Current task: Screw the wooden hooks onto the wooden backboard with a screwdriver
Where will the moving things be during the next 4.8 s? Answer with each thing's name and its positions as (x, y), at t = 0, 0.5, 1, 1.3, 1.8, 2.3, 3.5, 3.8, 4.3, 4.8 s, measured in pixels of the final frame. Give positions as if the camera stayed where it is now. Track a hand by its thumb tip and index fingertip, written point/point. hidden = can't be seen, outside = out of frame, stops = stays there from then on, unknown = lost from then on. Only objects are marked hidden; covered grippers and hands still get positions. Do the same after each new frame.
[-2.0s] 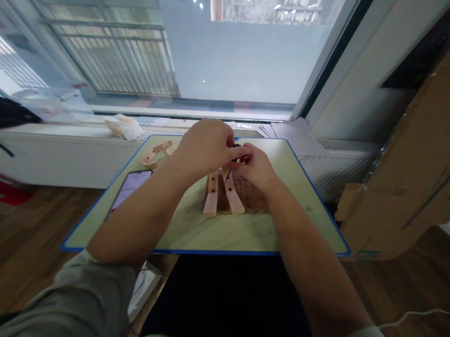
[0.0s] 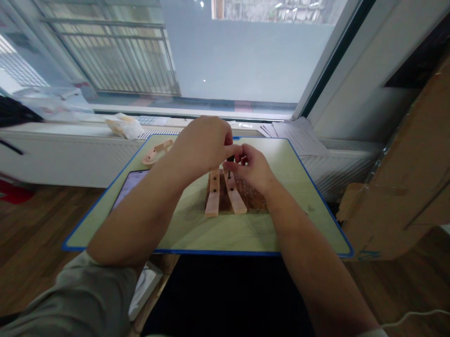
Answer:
black-handled screwdriver: (231, 159) (232, 158) (232, 159) (232, 157) (231, 156) (231, 159) (240, 157) (265, 144) (239, 171) (240, 168)
left hand: (236, 147)/(231, 146) (237, 147)/(230, 147) (237, 149)/(230, 151) (238, 151)/(231, 152) (239, 149)/(231, 151) (235, 149)/(231, 149) (243, 141)/(244, 131) (221, 146)/(217, 140) (229, 159)/(225, 162) (232, 161)/(229, 160)
right hand: (223, 164)/(234, 160) (224, 162)/(236, 158) (226, 163)/(234, 158) (227, 163)/(237, 161) (224, 163)/(235, 160) (222, 164)/(236, 162) (226, 160)/(232, 159) (255, 142)/(254, 146) (236, 194)/(238, 183) (237, 181)/(235, 181)

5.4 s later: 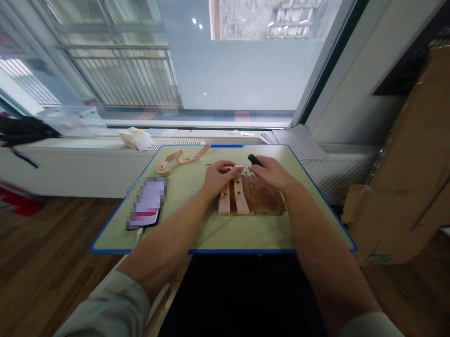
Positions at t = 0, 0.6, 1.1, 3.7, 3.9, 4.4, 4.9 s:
black-handled screwdriver: (255, 162) (256, 165) (261, 164) (246, 182) (246, 184) (246, 184) (252, 161)
left hand: (240, 168)/(236, 167) (237, 166)/(235, 167) (234, 164)/(225, 155) unknown
right hand: (252, 167)/(253, 172) (250, 169)/(248, 169) (255, 166)/(258, 170) (240, 189)/(236, 190) (240, 191)/(237, 193) (241, 192)/(238, 192) (246, 161)/(241, 153)

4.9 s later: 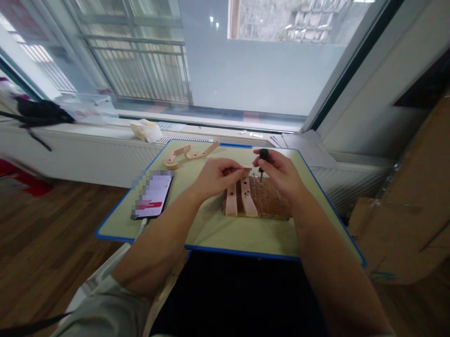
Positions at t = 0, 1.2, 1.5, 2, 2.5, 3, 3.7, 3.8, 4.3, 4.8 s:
black-handled screwdriver: (263, 162) (255, 170) (255, 169) (257, 169) (254, 170) stops
left hand: (242, 173)/(245, 174) (245, 178)/(247, 175) (249, 180)/(248, 177) (255, 182)/(250, 179) (255, 181)/(247, 181) (256, 180)/(247, 177) (253, 176)/(248, 175) stops
right hand: (257, 162)/(252, 153) (250, 169)/(248, 160) (249, 170)/(248, 160) (251, 169)/(249, 160) (248, 172)/(247, 162) (251, 170)/(250, 161) (250, 167)/(247, 159) stops

